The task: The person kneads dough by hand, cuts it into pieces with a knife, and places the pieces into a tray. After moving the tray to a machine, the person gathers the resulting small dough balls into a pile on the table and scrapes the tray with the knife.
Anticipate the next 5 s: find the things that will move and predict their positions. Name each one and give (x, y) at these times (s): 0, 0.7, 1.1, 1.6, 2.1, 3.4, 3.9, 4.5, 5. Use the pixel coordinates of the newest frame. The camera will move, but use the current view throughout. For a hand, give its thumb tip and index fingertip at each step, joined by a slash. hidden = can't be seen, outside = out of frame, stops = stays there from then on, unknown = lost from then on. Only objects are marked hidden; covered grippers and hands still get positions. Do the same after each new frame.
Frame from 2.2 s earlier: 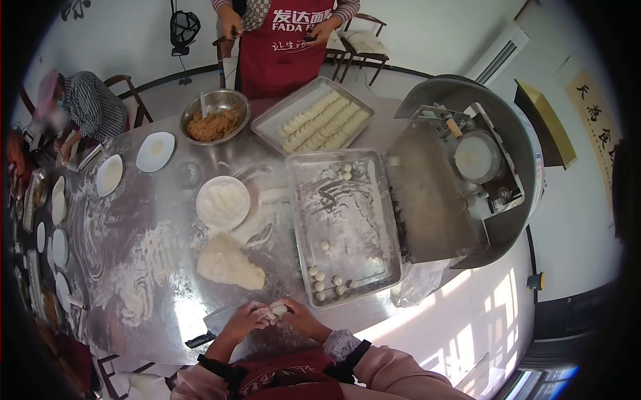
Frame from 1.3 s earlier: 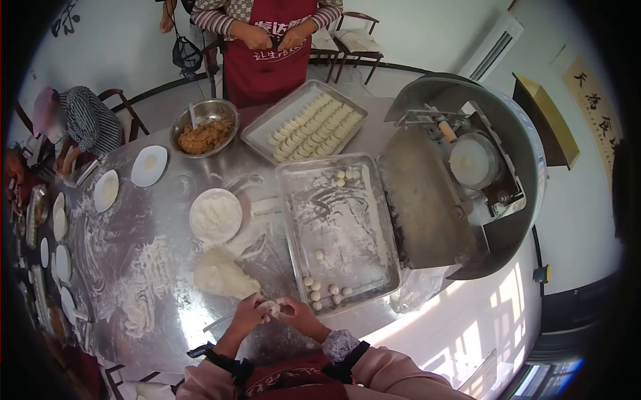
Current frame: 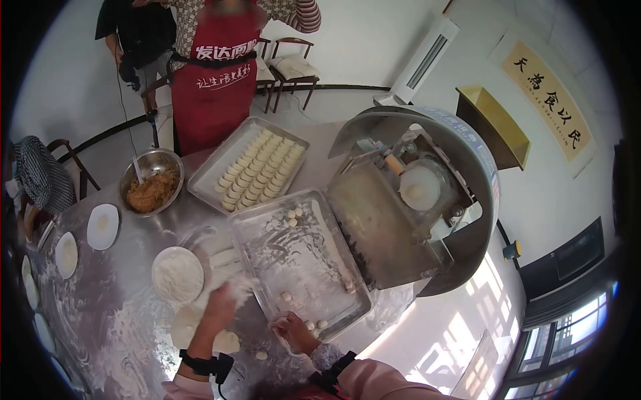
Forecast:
cleaver with black handle: hidden hidden hidden hidden hidden (226, 388) (160, 375) (184, 372) (186, 366)
large dough lump: (195, 330) (195, 330) (195, 330) (195, 330) (195, 330) (195, 330) (189, 335) (196, 365) (209, 360)
left hand: (227, 294)/(224, 277) (199, 386)/(188, 375) outside/(208, 395) outside (212, 394)/(209, 385) outside (171, 388)/(167, 384) (191, 393)/(189, 391) (196, 381)/(195, 378)
right hand: (278, 320)/(276, 320) (232, 333)/(236, 321) (224, 350)/(228, 329) (253, 351)/(256, 338) (293, 382)/(291, 370) (297, 357)/(299, 348) (201, 349)/(194, 319) (191, 343)/(185, 323) (183, 339)/(173, 329)

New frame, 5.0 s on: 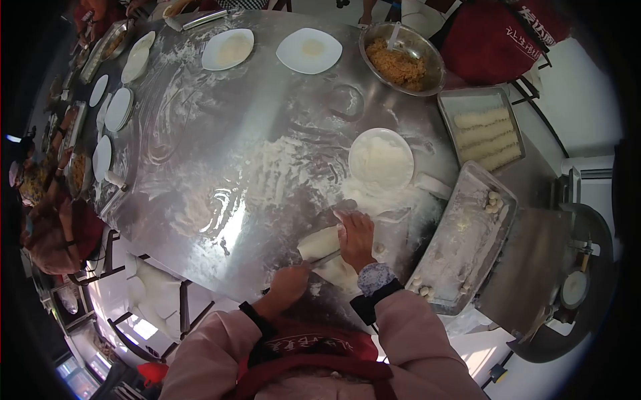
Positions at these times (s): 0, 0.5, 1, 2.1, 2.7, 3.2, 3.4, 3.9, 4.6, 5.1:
cleaver with black handle: (322, 260) (301, 272) (323, 324) (290, 307) stops
log-shaped piece of dough: (319, 243) (326, 241) (326, 241) (271, 217) (273, 219) (272, 197) (275, 225) (285, 231) (304, 237) (320, 242)
left hand: (305, 273)/(305, 268) (270, 288)/(268, 282) (295, 317)/(300, 305) (272, 231)/(259, 207) (265, 236)/(260, 212) (270, 217)/(259, 192) (275, 236)/(265, 208) (282, 239)/(276, 214) (387, 186)/(397, 175) (486, 216)/(488, 216)
right hand: (341, 229)/(339, 212) (369, 262)/(380, 247) (378, 283)/(387, 267) (274, 223)/(270, 206) (281, 232)/(271, 200) (276, 214)/(274, 177) (288, 228)/(282, 205) (294, 237)/(291, 211) (414, 321)/(417, 312) (438, 342)/(436, 339)

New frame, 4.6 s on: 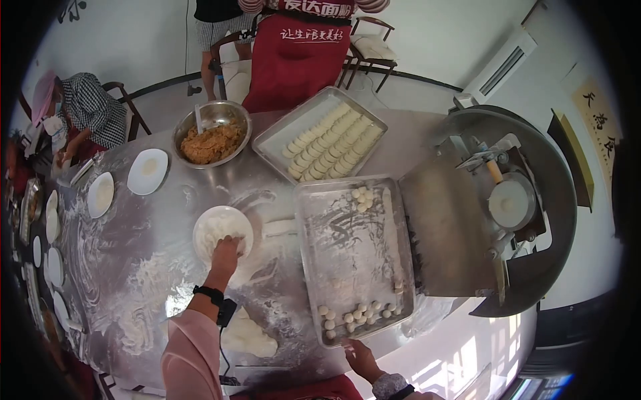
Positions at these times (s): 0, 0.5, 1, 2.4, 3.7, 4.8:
log-shaped piece of dough: (189, 323) (194, 322) (194, 322) (201, 334) outside (426, 380)
left hand: (237, 253)/(240, 239) (363, 215)/(368, 212) (335, 299)/(344, 290) (205, 349)/(186, 327) outside/(436, 389) (409, 399)/(415, 365)
right hand: (345, 350)/(344, 341) (403, 350)/(399, 349) (386, 283)/(396, 264) (363, 349)/(362, 343) outside/(444, 377) (424, 384)/(427, 361)

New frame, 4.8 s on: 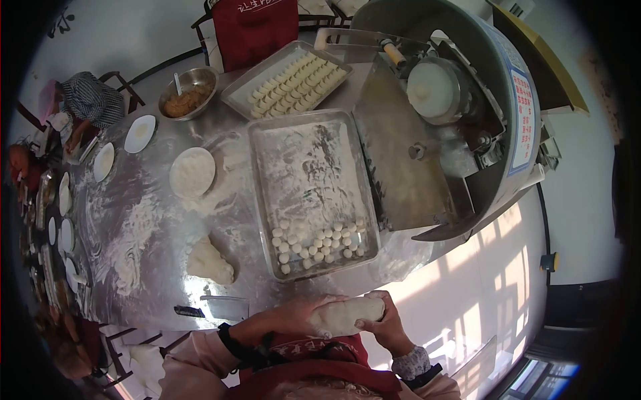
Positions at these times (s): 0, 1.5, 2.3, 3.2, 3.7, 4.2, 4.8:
log-shaped piece of dough: (347, 314) (344, 306) (541, 306) hidden hidden hidden hidden
left hand: (329, 339)/(345, 297) (324, 322)/(328, 289) (361, 309)/(371, 281) (319, 304)/(319, 284) (319, 300)/(320, 282) (297, 305)/(297, 287) (266, 332)/(261, 318)
right hand: (356, 325)/(367, 297) (351, 307)/(358, 290) (522, 308)/(546, 279) (523, 209)/(524, 206) (412, 290)/(411, 285) (393, 291)/(391, 285) (369, 276)/(365, 270)

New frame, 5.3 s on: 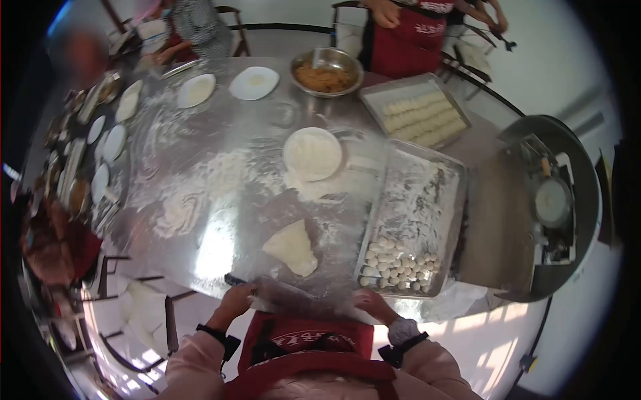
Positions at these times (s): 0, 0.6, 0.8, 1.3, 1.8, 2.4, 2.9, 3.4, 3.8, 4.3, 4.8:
clear plastic bag: (456, 301) (456, 301) (454, 302) (460, 323) (348, 285) (300, 244) (299, 240) (300, 230) (301, 236) (293, 248) (293, 248)
left hand: (251, 300)/(255, 290) (245, 290)/(248, 282) (254, 301)/(258, 294) (295, 316)/(298, 301) (330, 306)/(330, 297) (264, 228)/(263, 229) (265, 240)/(263, 239) (270, 246)/(271, 241) (267, 240)/(264, 234) (248, 230)/(240, 220) (291, 145)/(294, 135)
right hand: (356, 304)/(355, 295) (420, 315)/(426, 308) (421, 316)/(429, 309) (445, 322)/(446, 317) (354, 292)/(356, 268) (311, 279)/(312, 260) (313, 272)/(315, 267) (299, 241)/(288, 236) (300, 263)/(306, 253) (331, 285)/(336, 288) (378, 298)/(379, 299)

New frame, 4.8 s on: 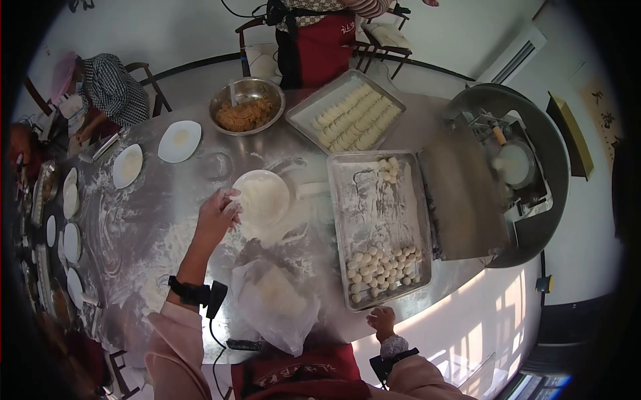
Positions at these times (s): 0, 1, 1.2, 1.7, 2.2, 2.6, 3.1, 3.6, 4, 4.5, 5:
cleaver with black handle: (248, 345) (248, 345) (248, 345) (248, 345) (248, 345) (248, 345) (248, 345) (248, 345) (248, 345) (294, 347) (429, 313)
large dough lump: (279, 292) (279, 292) (279, 292) (279, 292) (279, 292) (279, 292) (279, 292) (283, 290) (288, 299) stops
clear plastic bag: (275, 301) (275, 301) (275, 301) (305, 298) (316, 293) (273, 294) (274, 297) (284, 297) (282, 304) (289, 308) (314, 306)
left hand: (236, 209)/(234, 196) (391, 173)/(397, 166) (392, 223)/(402, 221) (319, 270)/(323, 252) (278, 296)/(266, 288) (224, 298)/(218, 294) (259, 308)/(248, 284) (285, 306)/(261, 286) (265, 331)/(260, 318) (263, 364)/(262, 358) (404, 336)/(401, 328)
right hand: (376, 308)/(377, 307) (402, 290)/(398, 297) (402, 289)/(398, 295) (406, 267)/(414, 256) (341, 303)/(339, 287) (284, 311)/(288, 284) (299, 304)/(302, 287) (305, 306)/(313, 282) (296, 315)/(297, 281) (313, 322)/(319, 298) (435, 322)/(428, 326)

